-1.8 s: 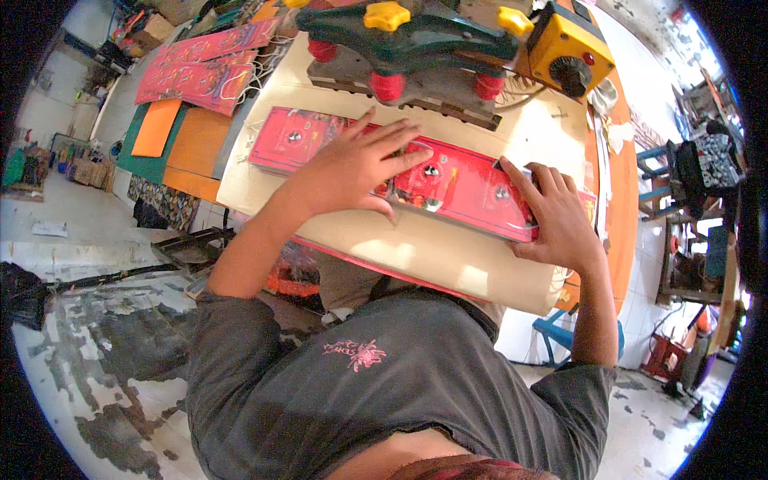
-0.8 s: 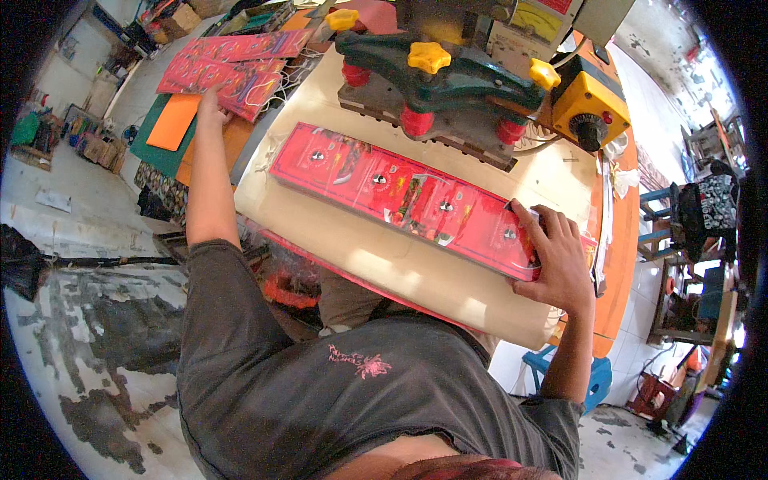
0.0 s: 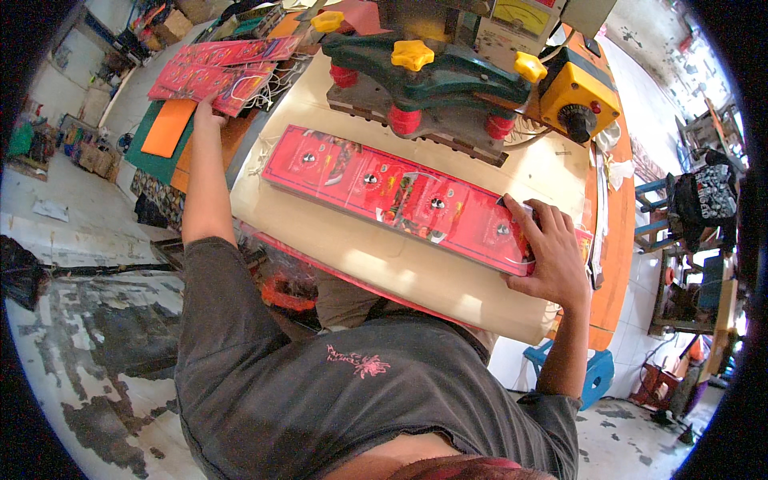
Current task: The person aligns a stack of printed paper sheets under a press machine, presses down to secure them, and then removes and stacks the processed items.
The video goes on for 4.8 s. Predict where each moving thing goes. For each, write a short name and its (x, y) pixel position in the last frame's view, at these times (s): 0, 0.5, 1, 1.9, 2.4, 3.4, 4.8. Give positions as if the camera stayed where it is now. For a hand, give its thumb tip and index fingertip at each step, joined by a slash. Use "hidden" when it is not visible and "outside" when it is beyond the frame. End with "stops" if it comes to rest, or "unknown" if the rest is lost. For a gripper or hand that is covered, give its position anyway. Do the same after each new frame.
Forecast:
bunch of red printed hanger strips: (209, 84) (199, 95) (183, 102) (247, 70) (231, 76) (206, 90) (140, 55)
left hand: (217, 90)/(219, 89) (197, 111)/(203, 107) (177, 118)/(187, 108) (264, 72)/(264, 72) (240, 81)/(239, 81) (199, 107)/(204, 98) (176, 192)/(159, 142)

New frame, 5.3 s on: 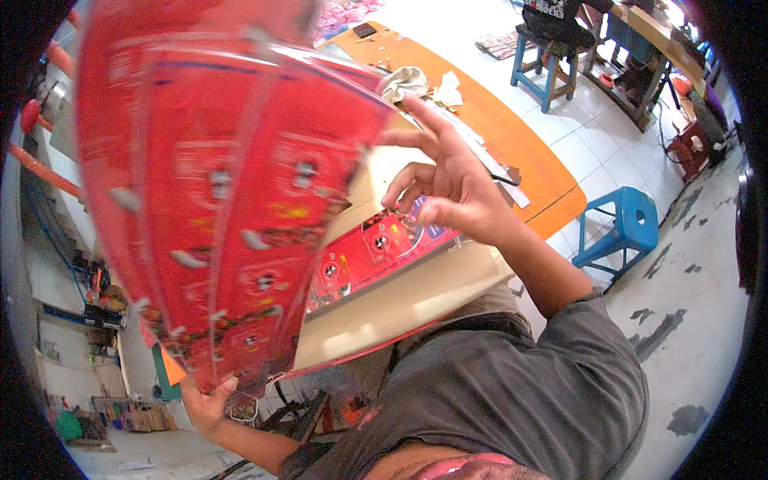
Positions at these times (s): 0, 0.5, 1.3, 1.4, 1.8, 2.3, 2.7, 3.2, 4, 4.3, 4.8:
bunch of red printed hanger strips: (222, 222) (395, 278) (393, 285) (394, 285) (401, 300) (371, 322) (345, 331) (358, 332) (354, 304) (336, 262) (345, 267)
left hand: (231, 384)/(205, 360) (246, 376)/(245, 357) (280, 356)/(278, 335) (283, 355)/(280, 334) (300, 358)/(294, 337) (291, 365)/(265, 342) (252, 374)/(215, 367) (247, 381)/(235, 361) (224, 352)/(219, 346) (217, 316)/(220, 315) (233, 313)/(230, 307)
right hand: (421, 215)/(408, 111) (492, 239)/(490, 223) (519, 262)/(518, 199) (516, 261)/(516, 201) (499, 268)/(501, 218) (499, 254)/(499, 231) (498, 252)/(495, 235) (496, 260)/(502, 224) (500, 220)/(501, 221) (473, 165)/(477, 169) (466, 177)/(459, 160)

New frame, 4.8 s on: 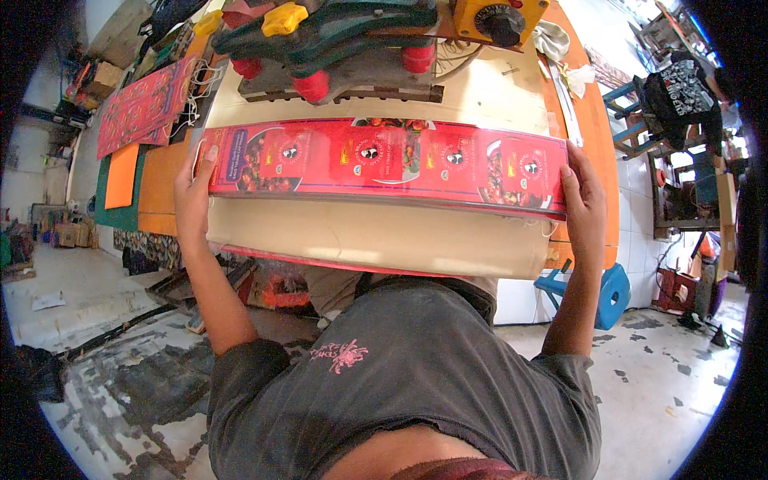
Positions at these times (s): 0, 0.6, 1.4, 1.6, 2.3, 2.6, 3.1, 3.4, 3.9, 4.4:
bunch of red printed hanger strips: (386, 160) (373, 156) stops
bunch of red printed hanger strips: (145, 107) (145, 107) (141, 111) (141, 108) (150, 101) (149, 104) (144, 106) (144, 107) (145, 158) (152, 195)
left hand: (213, 149)/(211, 139) (178, 147)/(183, 137) (149, 124)/(154, 128) (146, 122)/(151, 126) (146, 113)/(152, 115) (161, 108)/(162, 105) (161, 106)/(162, 104) (153, 121)/(156, 120) (143, 207)/(147, 201) (159, 254)/(160, 242)
right hand: (569, 166)/(567, 145) (600, 179)/(591, 156) (603, 208)/(602, 192) (597, 204)/(600, 189) (590, 209)/(604, 191) stops

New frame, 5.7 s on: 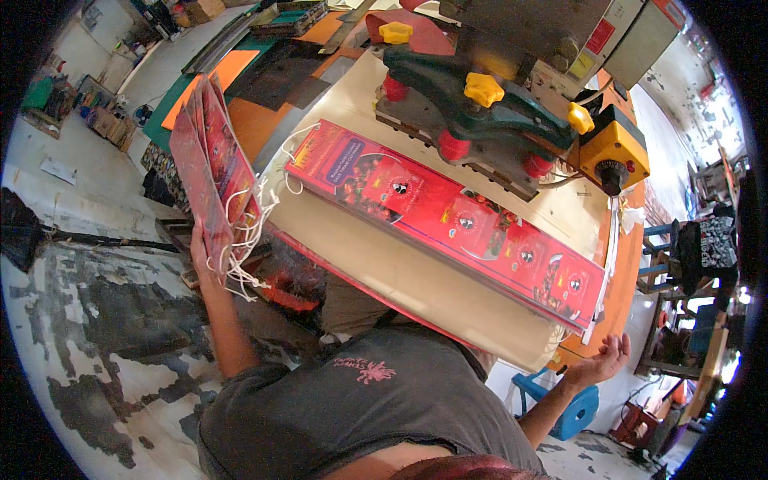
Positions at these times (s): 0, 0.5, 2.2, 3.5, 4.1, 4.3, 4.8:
bunch of red printed hanger strips: (212, 162) (236, 182) (209, 218) (406, 299) (450, 291) (446, 291) (478, 306)
left hand: (203, 217)/(215, 207) (221, 231)/(238, 213) (247, 273)/(214, 209) (411, 284)/(432, 269) (419, 320)/(421, 320) (256, 257)/(273, 260) (224, 188)/(246, 155)
right hand: (616, 344)/(625, 338) (449, 337)/(461, 305) (374, 343)/(400, 260) (558, 393)/(559, 372) (570, 380)/(591, 350) (565, 373)/(588, 346) (546, 370)/(586, 338)

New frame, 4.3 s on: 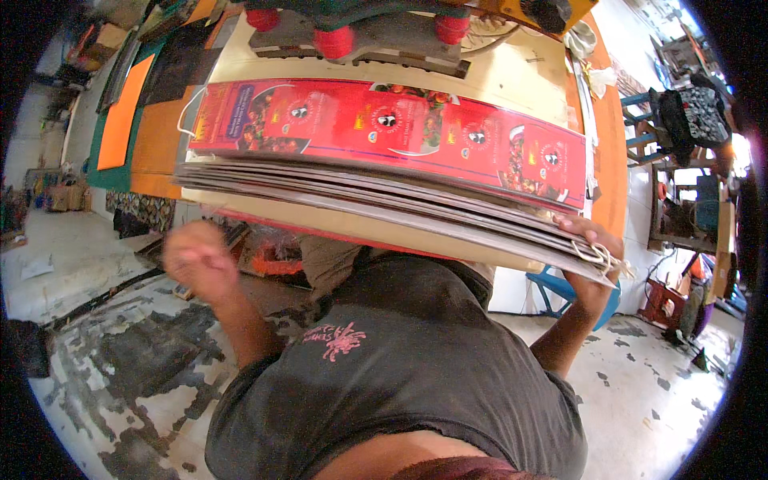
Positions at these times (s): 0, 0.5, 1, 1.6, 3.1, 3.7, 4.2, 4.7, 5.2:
bunch of red printed hanger strips: (396, 206) (434, 214) (430, 211) (425, 200) (421, 198) (414, 203) (413, 210) (399, 223) (397, 219)
left hand: (186, 254)/(207, 248) (140, 205)/(156, 162) (151, 187)/(163, 154) (158, 179)/(171, 149) (158, 184)/(172, 157) (169, 183)/(184, 161) (166, 197)/(182, 170) (169, 210)/(194, 182) (168, 209)/(194, 184)
right hand: (569, 267)/(589, 229) (547, 267)/(583, 220) (545, 268)/(600, 218) (533, 255)/(586, 231) (525, 250)/(593, 235) (527, 253)/(558, 232) (529, 263)/(575, 218) (522, 260)/(561, 225) (525, 264)/(565, 224)

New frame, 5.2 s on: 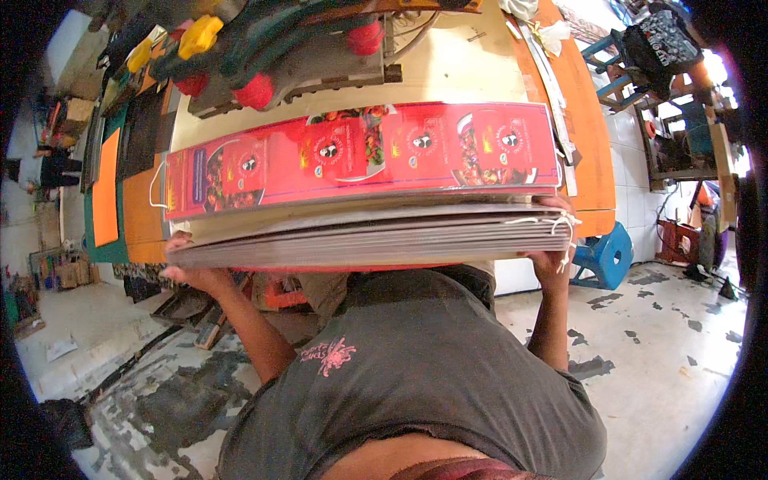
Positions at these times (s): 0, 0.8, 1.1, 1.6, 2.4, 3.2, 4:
bunch of red printed hanger strips: (370, 240) (362, 187) (351, 146) (357, 153) (359, 148) (345, 152) (363, 154)
single red strip with grey back: hidden hidden hidden hidden hidden (347, 173) (738, 232)
left hand: (163, 273)/(182, 244) (132, 181)/(154, 184) (142, 159)/(151, 157) (170, 152)/(173, 147) (151, 157)/(156, 143) (136, 199)/(169, 158) (160, 186)/(177, 162)
right hand: (513, 253)/(548, 202) (596, 170)/(573, 167) (596, 109)/(571, 127) (575, 113)/(562, 149) (532, 195)/(557, 127) (539, 210)/(531, 182) (711, 261)/(711, 250)

